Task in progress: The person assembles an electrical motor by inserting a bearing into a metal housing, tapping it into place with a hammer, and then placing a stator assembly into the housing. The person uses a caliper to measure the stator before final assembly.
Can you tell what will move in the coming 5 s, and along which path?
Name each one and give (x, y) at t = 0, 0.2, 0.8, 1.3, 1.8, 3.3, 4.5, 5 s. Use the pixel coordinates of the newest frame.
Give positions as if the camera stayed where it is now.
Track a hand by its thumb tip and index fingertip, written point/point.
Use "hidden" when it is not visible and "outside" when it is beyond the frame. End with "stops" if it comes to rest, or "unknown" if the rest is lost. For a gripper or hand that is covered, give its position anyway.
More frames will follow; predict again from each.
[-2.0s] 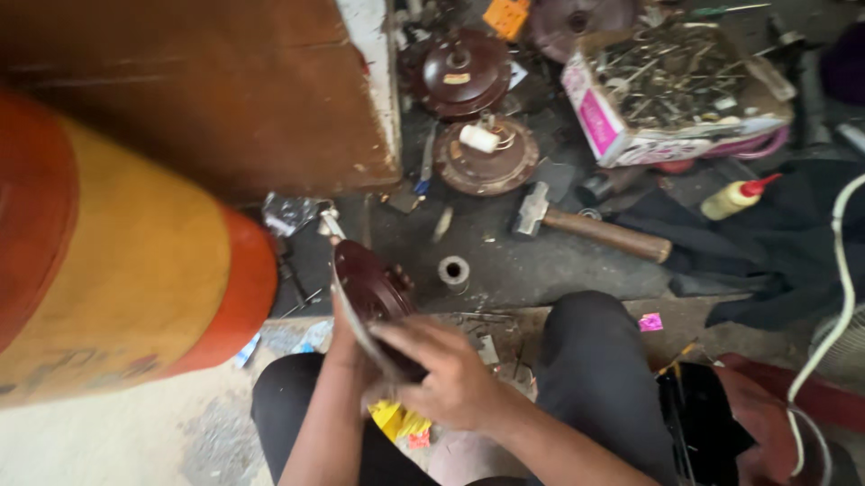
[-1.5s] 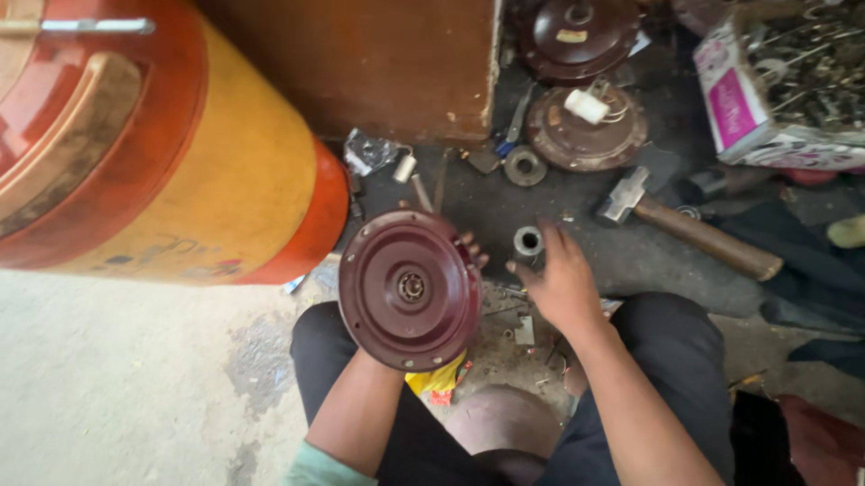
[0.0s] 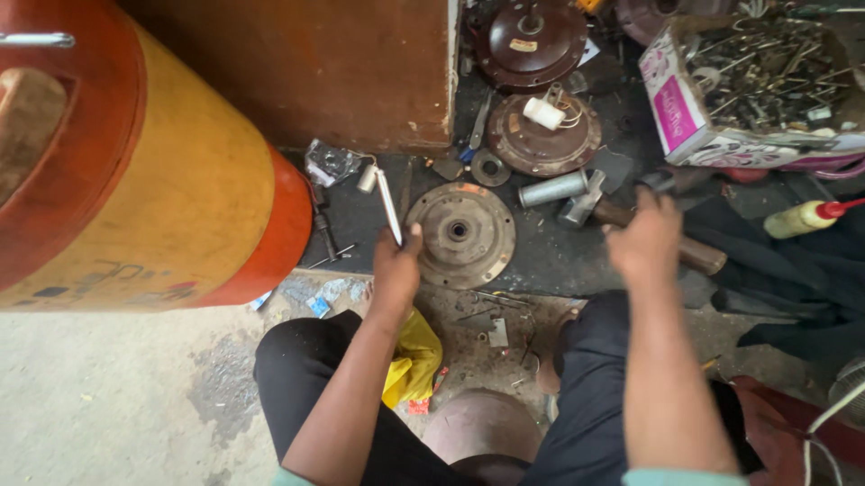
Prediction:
dark maroon motor cover disc: (459, 235) (461, 235) (461, 235) (461, 235) (461, 235) (457, 234) (402, 229) (396, 212)
hammer with wooden handle: (635, 227) (637, 228) (645, 242) (537, 166) (500, 157) (727, 264) (711, 263) (711, 263)
thin steel rod: (389, 209) (406, 208) (470, 210) (462, 203) (461, 204) (477, 264) (361, 249) (341, 244)
left hand: (418, 230)/(413, 233) (421, 215)/(425, 211) (458, 229)/(462, 202) (453, 228)/(462, 202) (454, 229)/(458, 203) (475, 287)/(470, 254) (363, 234)/(365, 242) (349, 244)/(350, 219)
right hand: (597, 231)/(628, 190) (601, 238)/(628, 203) (627, 250)/(651, 239) (514, 193)/(548, 128) (491, 195)/(512, 118) (686, 259)/(726, 243) (475, 262)/(461, 239) (465, 262)/(469, 219)

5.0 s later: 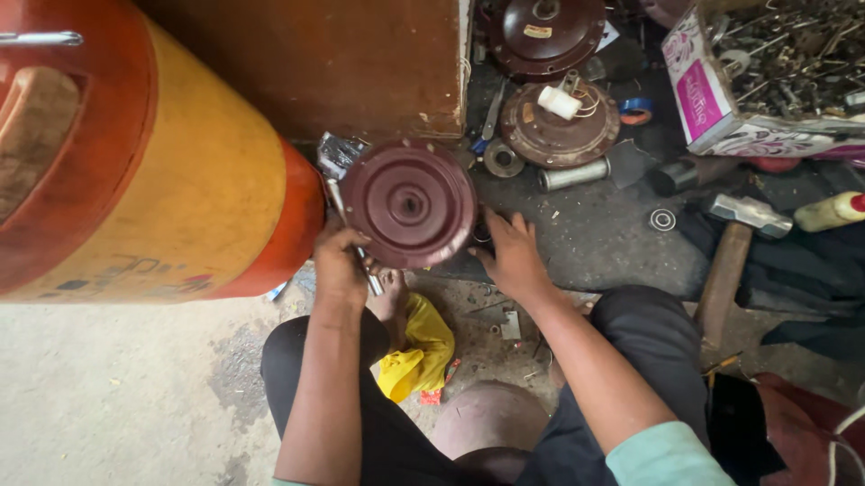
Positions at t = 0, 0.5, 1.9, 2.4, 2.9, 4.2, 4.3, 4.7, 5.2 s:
dark maroon motor cover disc: (409, 204) (485, 248) (516, 238) stops
hammer with wooden handle: (731, 259) (731, 259) (734, 254) (628, 281) (550, 249) (526, 272) (526, 276) (536, 272) (551, 243)
thin steel rod: (354, 236) (430, 257) (444, 186) stops
small steel ball bearing: (662, 220) (662, 220) (516, 237) stops
dark metal ring: (481, 232) (647, 140) (626, 82) stops
left hand: (362, 237)/(364, 212) (437, 254)/(435, 237) (516, 256)/(516, 227) (484, 229)/(470, 203) (479, 236)/(461, 222) stops
right hand: (478, 254)/(482, 211) (649, 199)/(671, 179) (695, 260)/(763, 250) (583, 311)/(605, 291) (536, 289)/(570, 222) (528, 314)/(540, 248) (528, 316)/(540, 251) (534, 313)/(549, 246) (539, 291)/(576, 227)

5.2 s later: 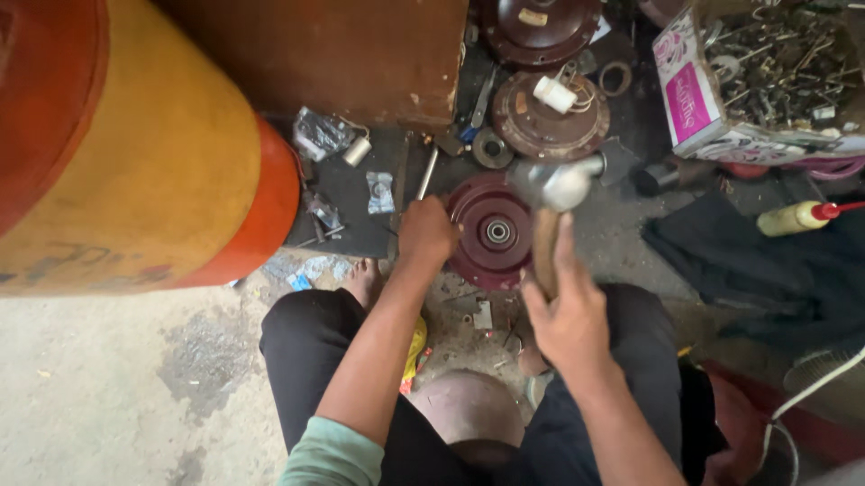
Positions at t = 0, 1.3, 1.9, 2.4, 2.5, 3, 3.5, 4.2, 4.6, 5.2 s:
dark maroon motor cover disc: (497, 231) (502, 233) (508, 234) (563, 197) (581, 174) (759, 79) stops
purple ribbed motor housing: hidden hidden outside outside outside outside outside (498, 217) stops
hammer with wooden handle: (547, 240) (526, 263) (687, 238) (683, 255) stops
small steel ball bearing: (497, 231) hidden (507, 233) (560, 196) (578, 174) (754, 80) stops
blue and white plastic packet: (380, 192) (380, 192) (380, 192) (380, 192) (380, 192) (380, 192) (380, 192) (380, 192) (379, 183) (484, 294)
left hand: (460, 227)/(450, 210) (459, 227)/(451, 208) (473, 224)/(463, 218) (486, 194)/(484, 173) (480, 173)/(485, 156) (462, 168)/(466, 174) (466, 177)/(467, 180) (326, 178)/(322, 169) (391, 215)/(388, 183) (494, 273)/(494, 260)
right hand: (524, 287)/(566, 224) (517, 298)/(532, 234) (684, 279)/(700, 227) (608, 219)/(605, 205) (622, 201)/(620, 185) (629, 124)/(616, 126) (635, 22)/(640, 16) (539, 291)/(528, 268) (504, 287)/(510, 266) (496, 266)/(494, 258)

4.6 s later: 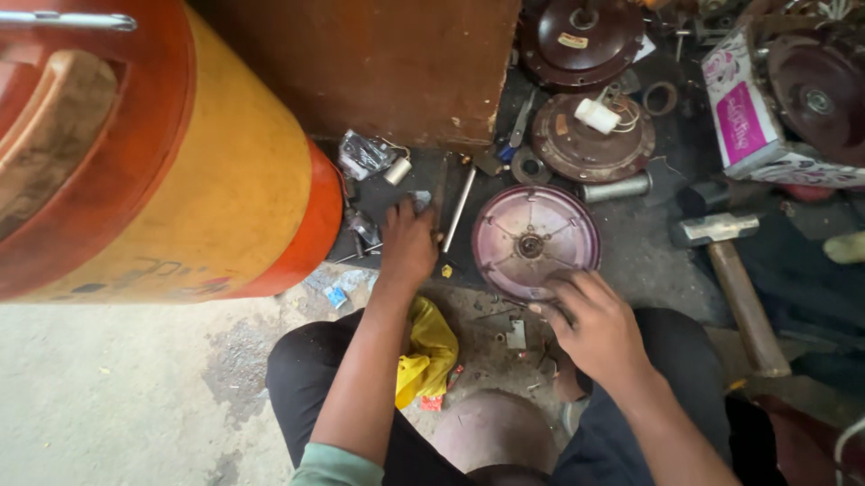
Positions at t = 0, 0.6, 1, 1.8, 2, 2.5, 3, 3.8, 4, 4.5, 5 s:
hammer with wooden handle: (735, 281) (735, 281) (735, 281) (735, 281) (735, 281) (735, 281) (735, 280) (644, 300) (574, 275) (569, 280) (561, 277)
small steel ball bearing: hidden hidden hidden (521, 327) (520, 332) (552, 263) (532, 248) stops
blue and white plastic packet: (419, 203) (521, 317) (527, 325) (561, 355) (527, 368) (456, 395) stops
left hand: (429, 233)/(427, 203) (533, 295)/(532, 282) (524, 315)/(538, 300) (532, 287)/(540, 311) (542, 289)/(538, 305) (541, 340)/(496, 347) (486, 255)/(474, 228) (489, 241)/(473, 221) (483, 239)/(484, 225) (487, 237)/(487, 222) (480, 238)/(484, 218)
right hand: (542, 310)/(550, 289) (535, 288)/(532, 280) (540, 299)/(542, 304) (547, 326)/(547, 321) (531, 345)/(542, 318) (542, 277)/(549, 252) (664, 269)/(692, 235) (604, 336)/(632, 304) (566, 319)/(595, 263) (566, 318)/(586, 262) (562, 324)/(580, 262)

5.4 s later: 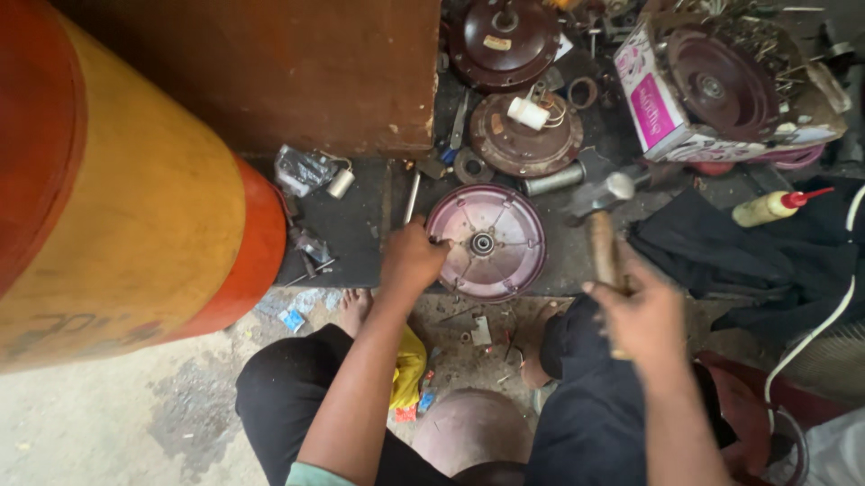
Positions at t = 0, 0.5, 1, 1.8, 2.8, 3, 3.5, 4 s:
purple ribbed motor housing: (484, 242) (519, 230) (481, 243) (483, 258) (474, 268) (473, 266) (477, 267) (480, 264)
hammer with wooden handle: (604, 247) (666, 251) (675, 258) stops
small steel ball bearing: (481, 244) (479, 243) (477, 242) (480, 259) (470, 267) (470, 265) (477, 264) (479, 260)
left hand: (449, 245)/(428, 233) (469, 242)/(474, 222) (448, 224)/(435, 211) (447, 231)/(424, 211) (447, 246)/(440, 218) (452, 246)/(442, 208) (440, 235)/(426, 202) (438, 215)/(426, 190)
right hand: (588, 290)/(616, 241) (652, 278)/(675, 243) (595, 270)/(617, 233) (540, 235)/(550, 222) (521, 227)/(534, 223) (536, 213)/(541, 210) (720, 6)/(722, 0) (726, 5)/(736, 22)

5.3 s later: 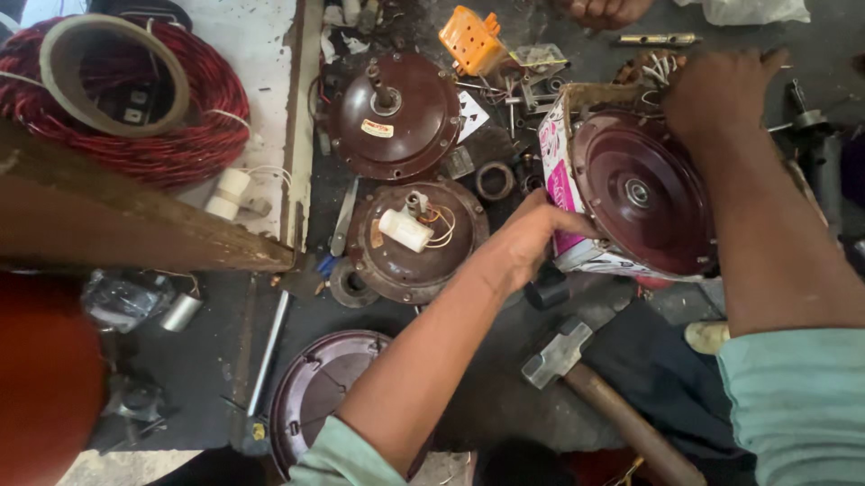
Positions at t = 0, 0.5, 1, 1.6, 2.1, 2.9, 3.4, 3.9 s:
copper-wound stator: (662, 74) (697, 91) (821, 150) outside outside outside outside outside
pink and white cardboard box of screws: (655, 186) (647, 189) (683, 196) (643, 240) stops
left hand: (586, 229)/(590, 202) (595, 259)/(579, 205) (569, 236)/(543, 197) outside/(390, 473) outside (263, 450)/(298, 424) (226, 453)/(303, 447) (229, 456)/(311, 457)

